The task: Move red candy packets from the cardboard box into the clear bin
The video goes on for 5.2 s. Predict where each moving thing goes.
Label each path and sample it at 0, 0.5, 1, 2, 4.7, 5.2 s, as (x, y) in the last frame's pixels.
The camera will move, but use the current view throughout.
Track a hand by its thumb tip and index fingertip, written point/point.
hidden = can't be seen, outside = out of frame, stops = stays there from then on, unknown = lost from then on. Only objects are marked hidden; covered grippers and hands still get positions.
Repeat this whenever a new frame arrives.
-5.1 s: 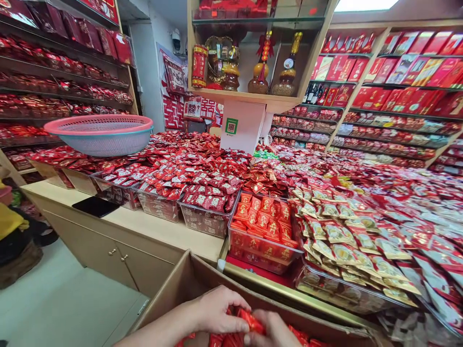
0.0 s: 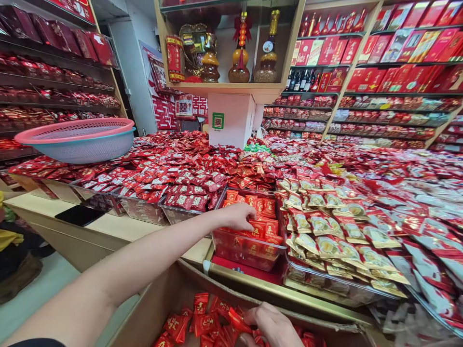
left hand: (251, 231)/(252, 226) (253, 233)/(242, 232) (268, 228)/(270, 232) (280, 238)/(277, 240) (272, 234)/(269, 224) (270, 234)/(271, 225)

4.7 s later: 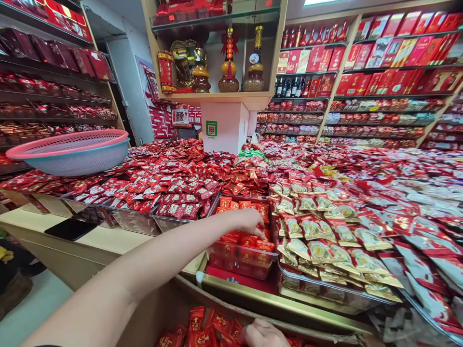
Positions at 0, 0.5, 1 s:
left hand: (265, 241)/(263, 230) (263, 241)/(265, 232) (263, 225)/(265, 222)

